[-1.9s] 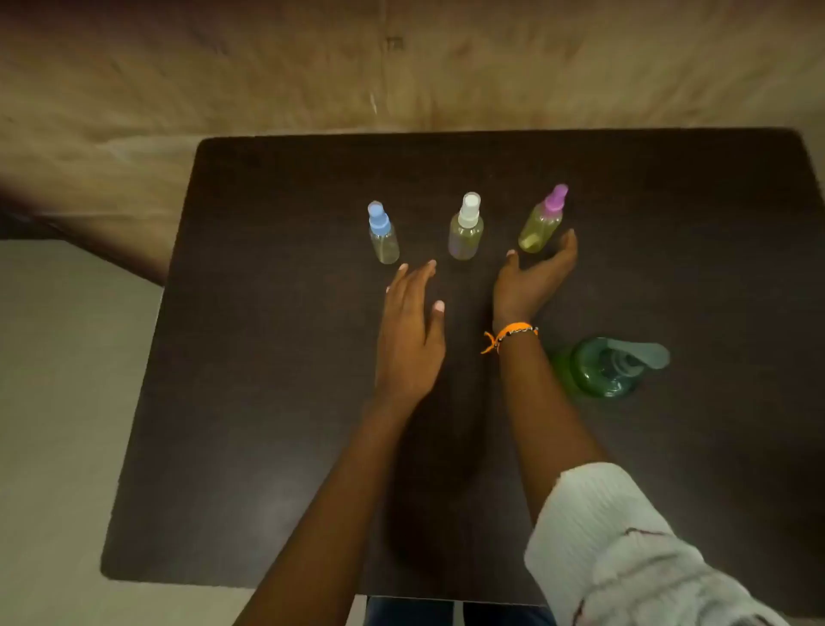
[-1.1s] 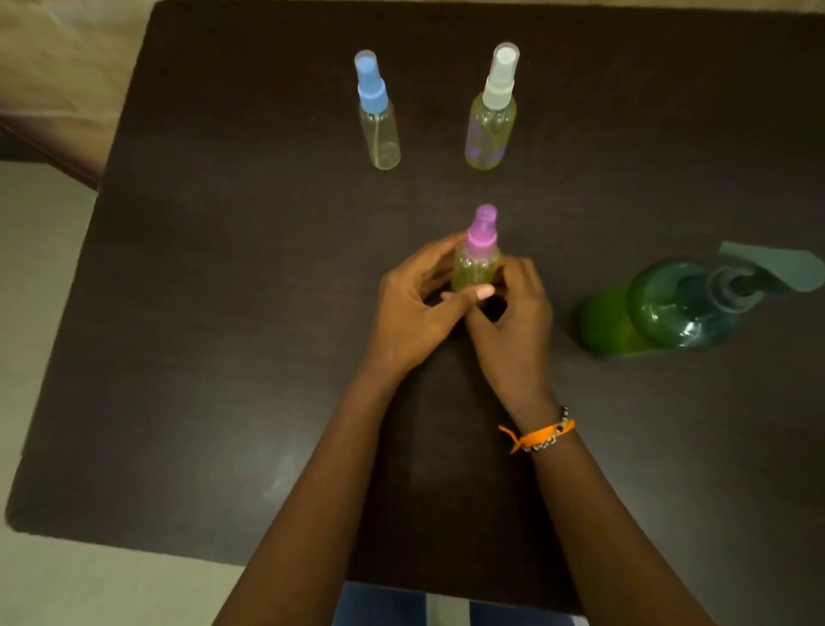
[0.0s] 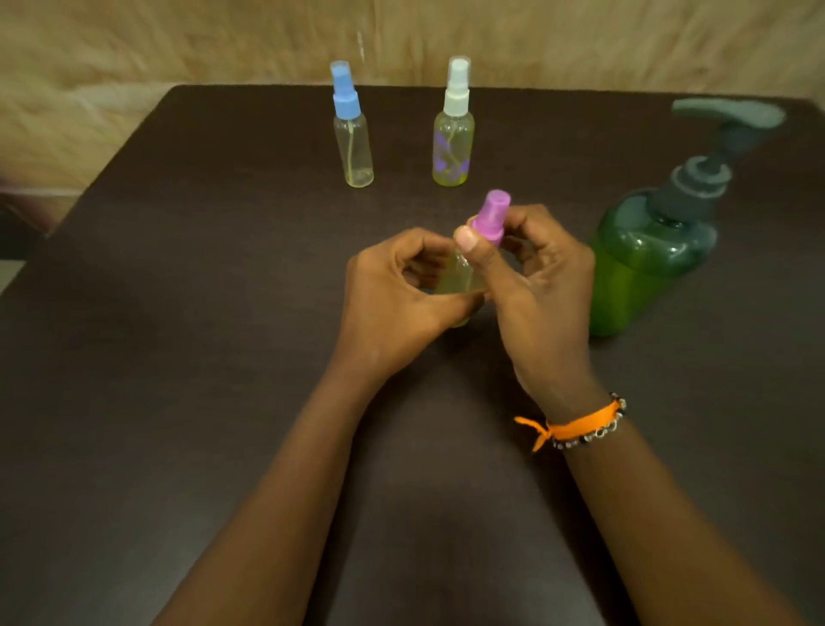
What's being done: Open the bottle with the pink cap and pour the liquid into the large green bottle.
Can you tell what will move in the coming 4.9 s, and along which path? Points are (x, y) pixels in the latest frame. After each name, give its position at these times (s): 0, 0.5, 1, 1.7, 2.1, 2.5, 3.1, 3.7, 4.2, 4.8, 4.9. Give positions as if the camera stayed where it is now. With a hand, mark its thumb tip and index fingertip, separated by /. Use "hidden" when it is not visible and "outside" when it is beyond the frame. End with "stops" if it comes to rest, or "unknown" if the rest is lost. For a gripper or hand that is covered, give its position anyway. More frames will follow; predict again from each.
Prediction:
small clear plastic bottle: (462, 275) (492, 324) (471, 252) (503, 272) (501, 253) (541, 270) (530, 273) (525, 260) (538, 274) (563, 239) (565, 235)
pink spray cap with tube: (491, 217) (531, 206) (572, 151) (598, 106) outside (750, 351) (669, 372) stops
large green pump bottle: (651, 252) (651, 252) (651, 252) (651, 252) (651, 252) (651, 252) (651, 252) (627, 276) (626, 329) (619, 320) (617, 320)
left hand: (489, 290)/(469, 258) (506, 311)/(529, 282) (474, 210)/(501, 242) (496, 255)/(534, 250) (504, 255)/(513, 215) (559, 270)/(541, 231) (548, 270)/(525, 233) (548, 259)/(519, 219) (567, 280)/(530, 222) (607, 266)/(587, 167) (611, 263)/(593, 158)
right hand: (457, 228)/(469, 226) (529, 210)/(473, 221) (512, 191)/(528, 136) (565, 143)/(585, 50) (808, 250)/outside (722, 327)/(755, 333) (703, 287)/(741, 255) (607, 280)/(654, 196) (698, 263)/(711, 194) (692, 57)/(602, 179) (669, 80)/(597, 182)

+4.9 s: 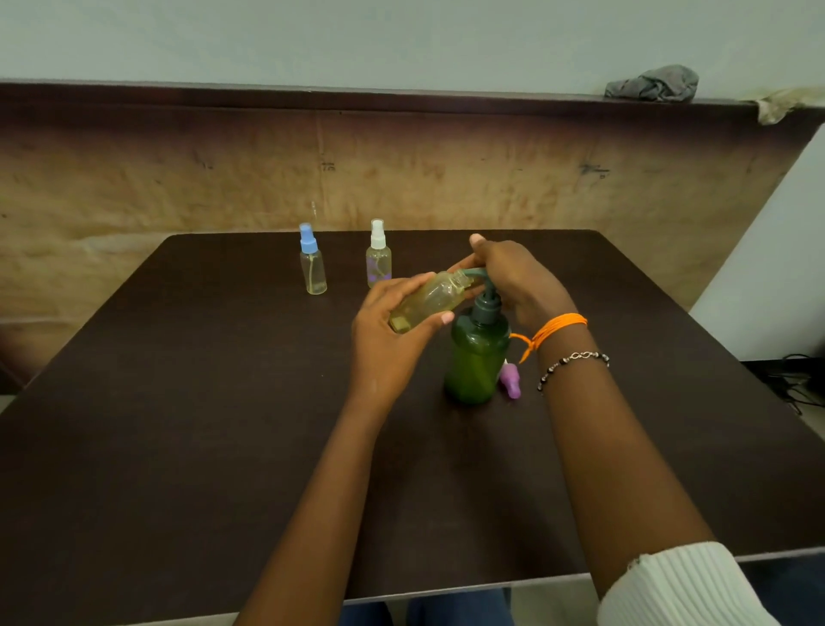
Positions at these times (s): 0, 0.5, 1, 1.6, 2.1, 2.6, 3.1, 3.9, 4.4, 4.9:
small clear plastic bottle: (427, 302) (431, 297) (430, 294) (435, 286) stops
left hand: (452, 314)/(432, 268) (452, 313)/(431, 260) (450, 310)/(434, 266) (448, 308)/(440, 257) stops
right hand: (468, 234)/(445, 279) (469, 252)/(458, 282) (471, 258)/(466, 268) (472, 263)/(458, 276) (460, 244)/(446, 279) (462, 242)/(446, 283) (465, 231)/(445, 279) (473, 251)/(456, 282) (476, 251)/(462, 272) (478, 251)/(463, 286)

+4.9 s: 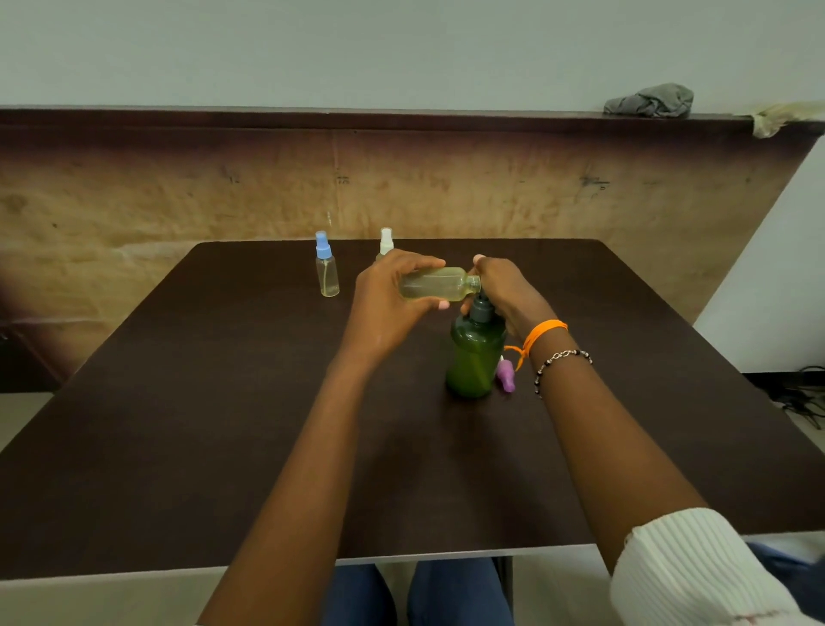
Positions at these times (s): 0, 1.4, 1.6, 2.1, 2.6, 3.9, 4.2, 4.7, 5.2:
right hand: (474, 256)/(461, 287) (484, 274)/(450, 313) (489, 265)/(450, 315) (485, 262)/(448, 313) (489, 263)/(447, 315) (489, 274)/(452, 315) (485, 259)/(448, 316) (488, 266)/(455, 318) (490, 276)/(464, 311)

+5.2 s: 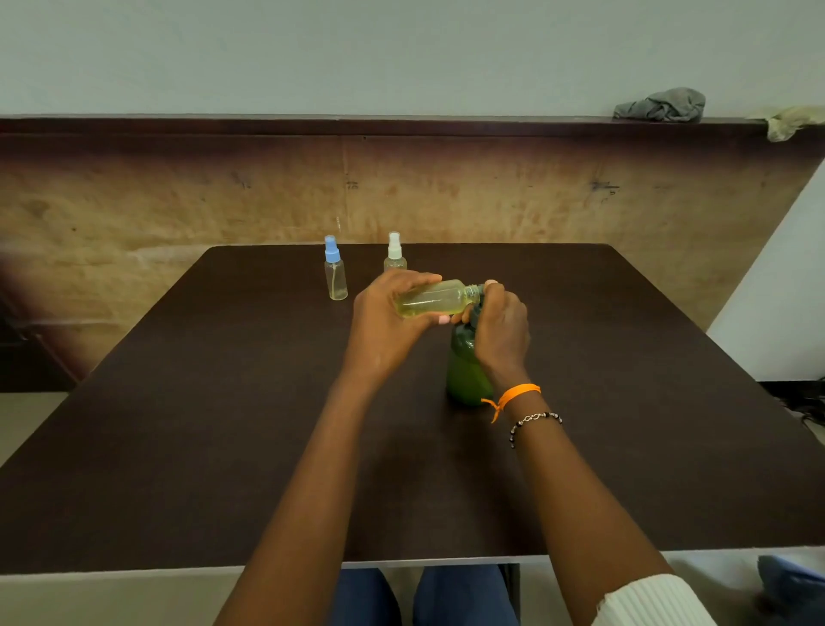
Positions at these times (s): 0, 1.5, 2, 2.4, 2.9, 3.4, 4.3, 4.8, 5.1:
right hand: (497, 281)/(471, 316) (493, 271)/(454, 320) (492, 278)/(463, 320) (495, 275)/(461, 322) (492, 265)/(457, 321) (498, 268)/(458, 320) (496, 276)/(465, 320) (493, 265)/(461, 320) (494, 281)/(472, 321)

